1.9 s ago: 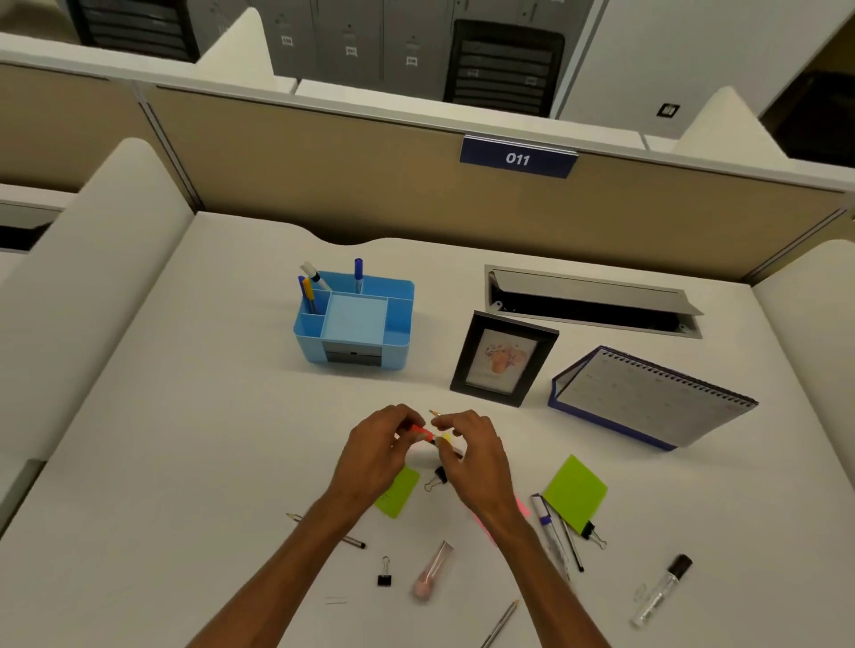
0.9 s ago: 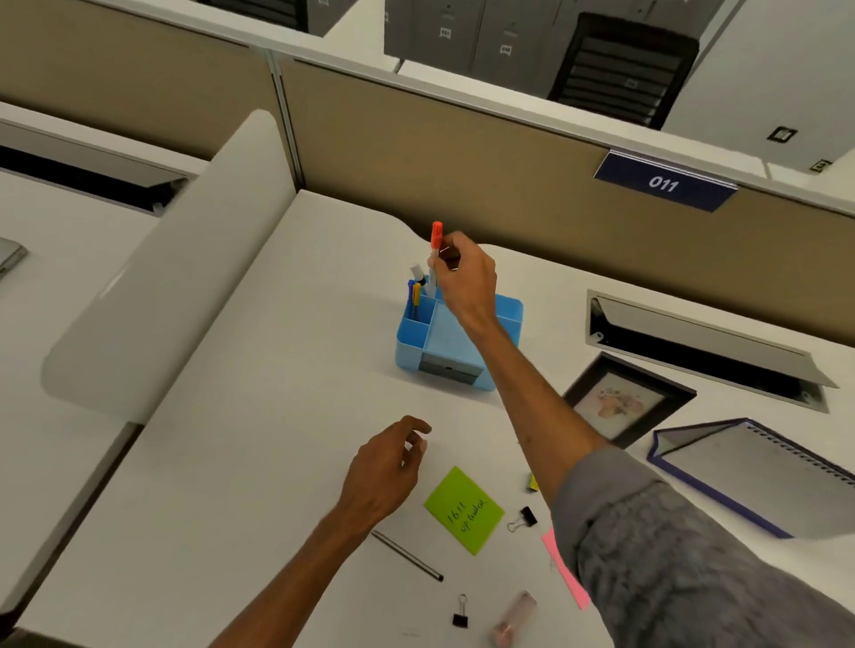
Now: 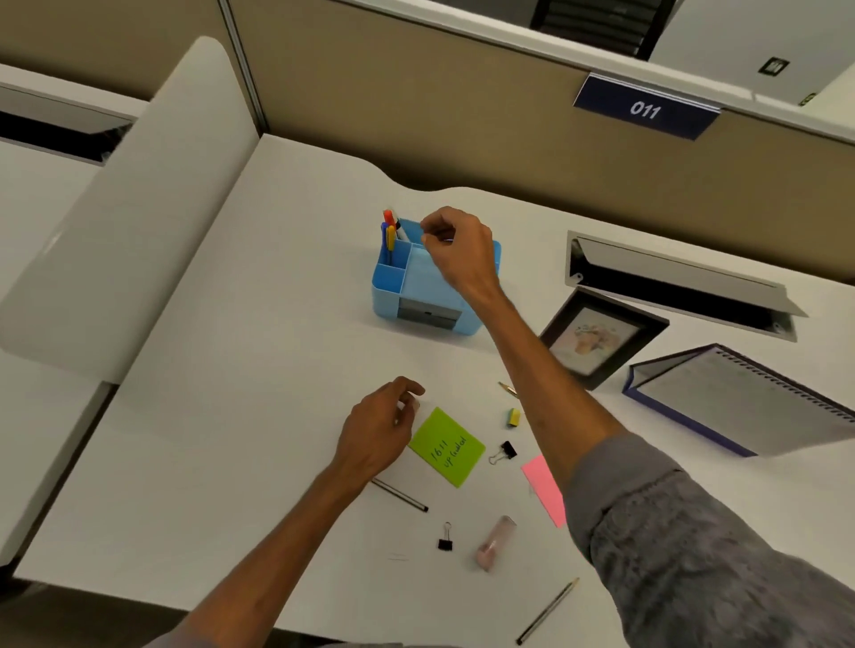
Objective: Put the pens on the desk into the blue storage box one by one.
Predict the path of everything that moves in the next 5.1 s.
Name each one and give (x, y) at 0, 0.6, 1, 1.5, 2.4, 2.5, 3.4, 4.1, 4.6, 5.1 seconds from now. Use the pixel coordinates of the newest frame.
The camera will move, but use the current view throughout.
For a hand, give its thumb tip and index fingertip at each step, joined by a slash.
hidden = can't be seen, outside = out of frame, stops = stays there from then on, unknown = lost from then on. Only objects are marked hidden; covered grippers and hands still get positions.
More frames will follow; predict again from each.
blue-capped white marker: (635, 544) (635, 544) (635, 544) (630, 555) (628, 505) (610, 491) (451, 205) (403, 226) stops
left hand: (413, 402)/(421, 393) (520, 466)/(534, 457) (593, 515)/(614, 497) (596, 522)/(623, 513) (615, 493)/(622, 484) (600, 479)/(606, 468) (418, 367)/(409, 324) (418, 402)/(419, 362) (500, 441)/(519, 421) (690, 568)/(698, 557)
right hand: (428, 235)/(428, 229) (554, 467)/(547, 459) (642, 554)/(639, 546) (667, 572)/(666, 562) (618, 506)/(619, 487) (597, 494)/(596, 474) (448, 207)/(456, 202) (405, 221)/(416, 223) (531, 357)/(523, 350) (728, 565)/(726, 558)

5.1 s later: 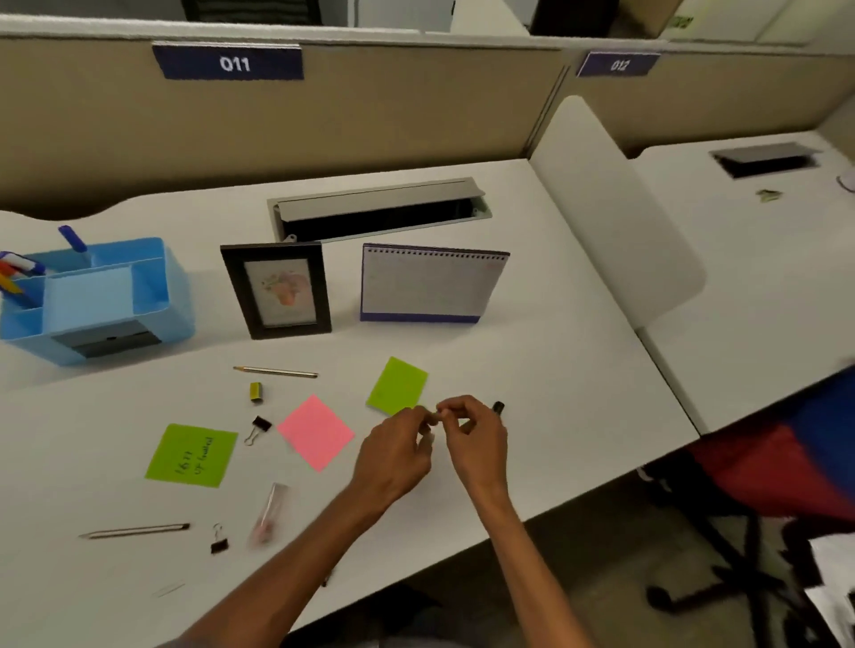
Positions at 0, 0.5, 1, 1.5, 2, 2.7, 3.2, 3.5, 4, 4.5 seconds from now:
black-capped marker: (496, 412) (487, 437) (473, 433) (386, 397) (160, 295) (58, 236) (45, 253) stops
left hand: (429, 431)/(435, 418) (489, 447)/(475, 436) (473, 445)/(464, 437) (390, 409)/(377, 407) (125, 425)/(140, 411) (31, 431)/(53, 418) (83, 445)/(83, 420) (103, 456)/(113, 442) (106, 542)/(104, 516) (127, 545)/(118, 532)
right hand: (448, 411)/(440, 408) (524, 410)/(521, 406) (512, 408)/(509, 405) (385, 378)/(386, 371) (124, 273)/(130, 258) (18, 222)/(30, 211) (45, 234)/(44, 223) (126, 305)/(115, 302) (191, 462)/(173, 465) (169, 524)/(153, 529)

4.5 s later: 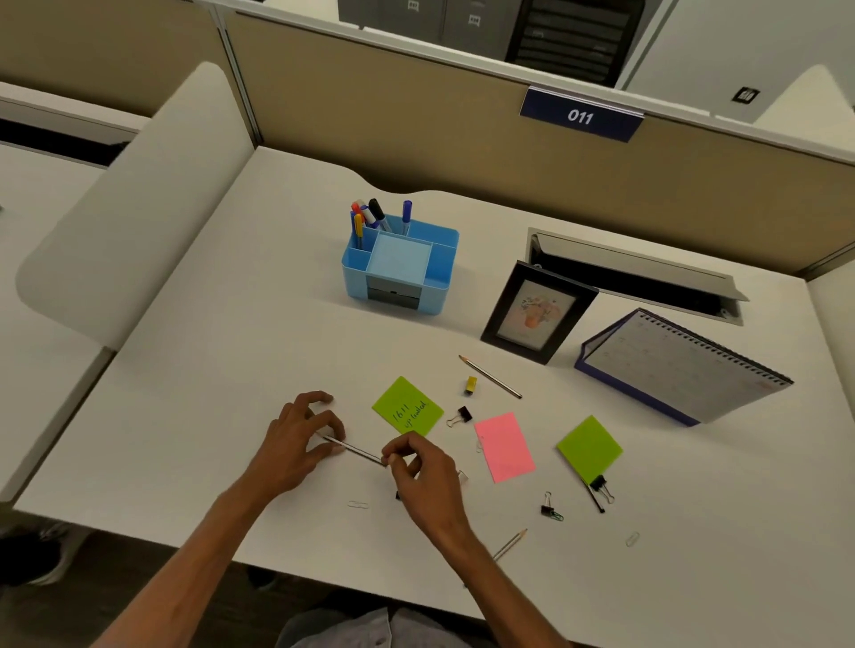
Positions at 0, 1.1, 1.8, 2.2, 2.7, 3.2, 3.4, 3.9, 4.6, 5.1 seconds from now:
striped pencil: (351, 448) (348, 347) (358, 233) (352, 249) (348, 248) (348, 248) (348, 248) (348, 248) hidden hidden
striped pencil: (490, 377) (490, 377) (490, 377) (490, 377) (490, 377) (487, 378) (488, 380) (448, 355) (337, 227) (356, 244)
left hand: (342, 451)/(341, 438) (343, 342)/(338, 336) (339, 353)/(346, 344) (340, 367)/(350, 362) (433, 361)/(443, 353) (464, 370)/(472, 359) (456, 368)/(466, 365) (453, 344)/(448, 346) (338, 215)/(333, 215) (363, 235)/(355, 234)
right hand: (394, 458)/(386, 456) (341, 348)/(346, 337) (348, 218)/(360, 212) (342, 240)/(352, 236) (465, 342)/(460, 333) (503, 386)/(501, 380) (503, 388)/(502, 383) (458, 369)/(460, 364) (441, 402)/(436, 397) (471, 407)/(468, 399)

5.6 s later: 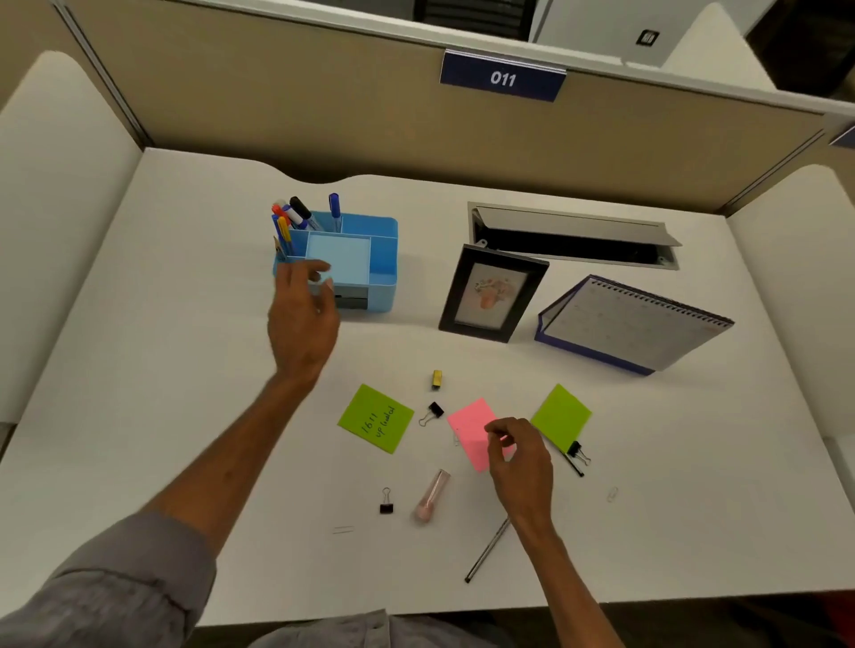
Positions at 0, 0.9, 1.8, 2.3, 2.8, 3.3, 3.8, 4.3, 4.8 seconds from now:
striped pencil: (490, 546) (484, 545) (442, 422) (287, 279) (288, 258) (290, 263) hidden hidden hidden
left hand: (326, 284)/(322, 269) (483, 455)/(489, 442) (454, 411)/(454, 409) (272, 251)/(271, 249) (283, 227)/(276, 229) (283, 243)/(277, 241) (322, 296)/(318, 281) (522, 432)/(533, 429) (546, 451)/(553, 438)
right hand: (496, 441)/(488, 430) (490, 529)/(511, 555) (451, 432)/(454, 429) (403, 415)/(400, 406) (406, 406)/(401, 395) (401, 409)/(396, 399) (438, 438)/(432, 429) (574, 470)/(574, 458) (575, 479)/(582, 472)

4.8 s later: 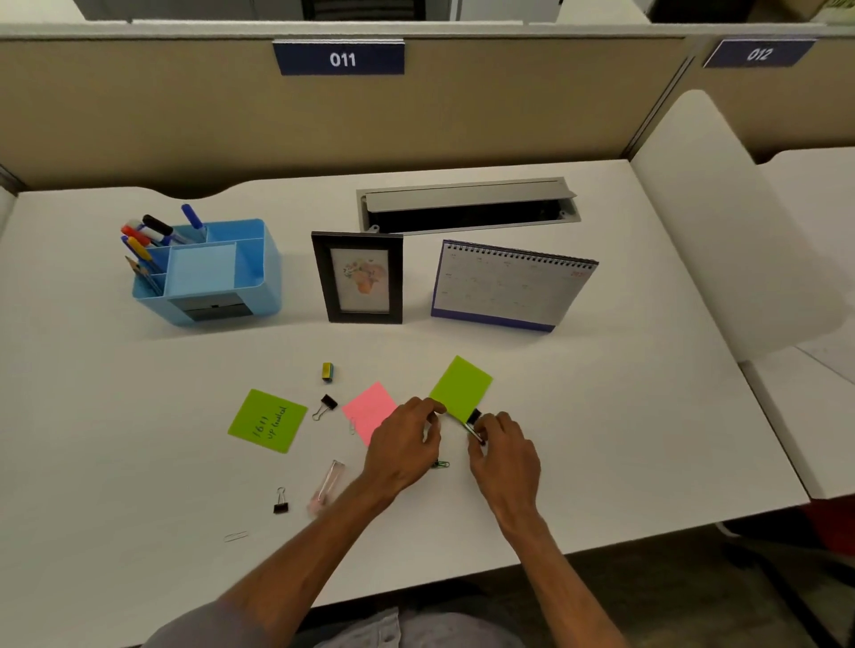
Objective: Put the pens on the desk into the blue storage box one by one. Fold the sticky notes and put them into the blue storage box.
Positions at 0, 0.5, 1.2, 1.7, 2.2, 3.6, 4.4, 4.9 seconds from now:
dark striped pencil: (462, 424) (431, 433) (282, 382) (120, 287) (136, 268) hidden hidden hidden
pink sticky note: (373, 412) (373, 412) (373, 412) (373, 412) (373, 412) (377, 417) (390, 408) (394, 391)
left hand: (434, 422)/(443, 408) (407, 402)/(399, 383) (260, 362)/(257, 368) (92, 268)/(90, 265) (126, 257)/(119, 252) (356, 403)/(362, 381) (371, 392)/(376, 381) (379, 385)/(375, 376)
right hand: (475, 445)/(481, 436) (445, 453)/(449, 451) (300, 404)/(299, 400) (259, 416)/(256, 417) (258, 413)/(252, 413) (372, 444)/(400, 415) (406, 413)/(409, 405) (405, 398)/(412, 392)

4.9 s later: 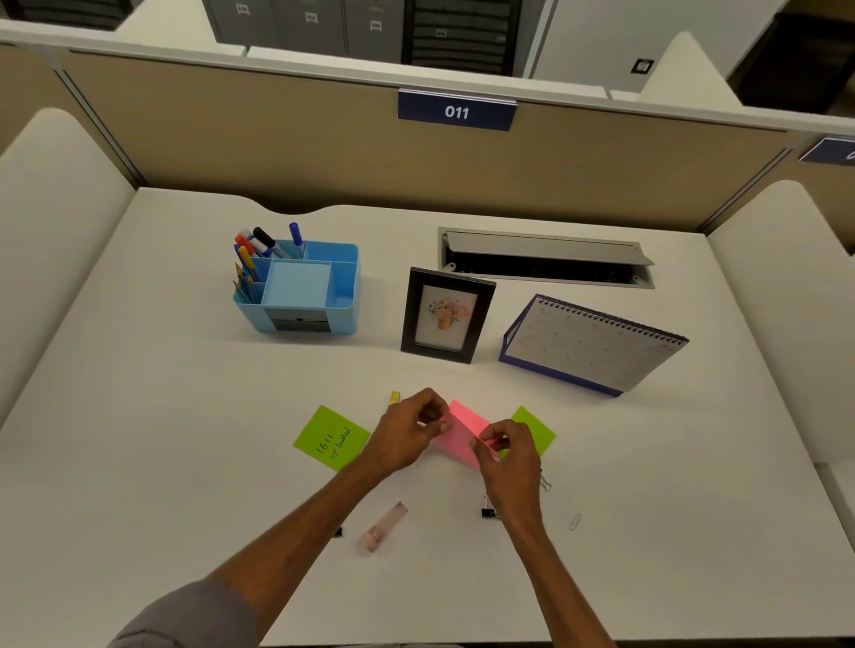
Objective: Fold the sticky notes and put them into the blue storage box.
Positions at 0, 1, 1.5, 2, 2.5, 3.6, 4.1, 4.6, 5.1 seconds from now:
pink sticky note: (462, 433) (353, 316) (340, 278) (331, 277) (337, 294) stops
green sticky note with handwriting: (331, 438) (331, 438) (331, 438) (331, 438) (331, 438) (334, 446) (328, 416) (346, 284) (339, 269)
left hand: (448, 424)/(445, 415) (318, 361)/(320, 350) (306, 376)/(313, 366) (296, 384)/(305, 375) (299, 387)/(309, 381) (320, 441)/(312, 420) (321, 390)/(314, 374) (299, 367)/(296, 352) (287, 388)/(287, 373)
right hand: (472, 442)/(483, 437) (366, 303)/(366, 328) (328, 263)/(344, 269) (316, 271)/(335, 279) (360, 305)/(356, 308) (338, 464)/(356, 433) (328, 387)/(325, 381) (356, 279)/(364, 279) (332, 258)/(351, 259)

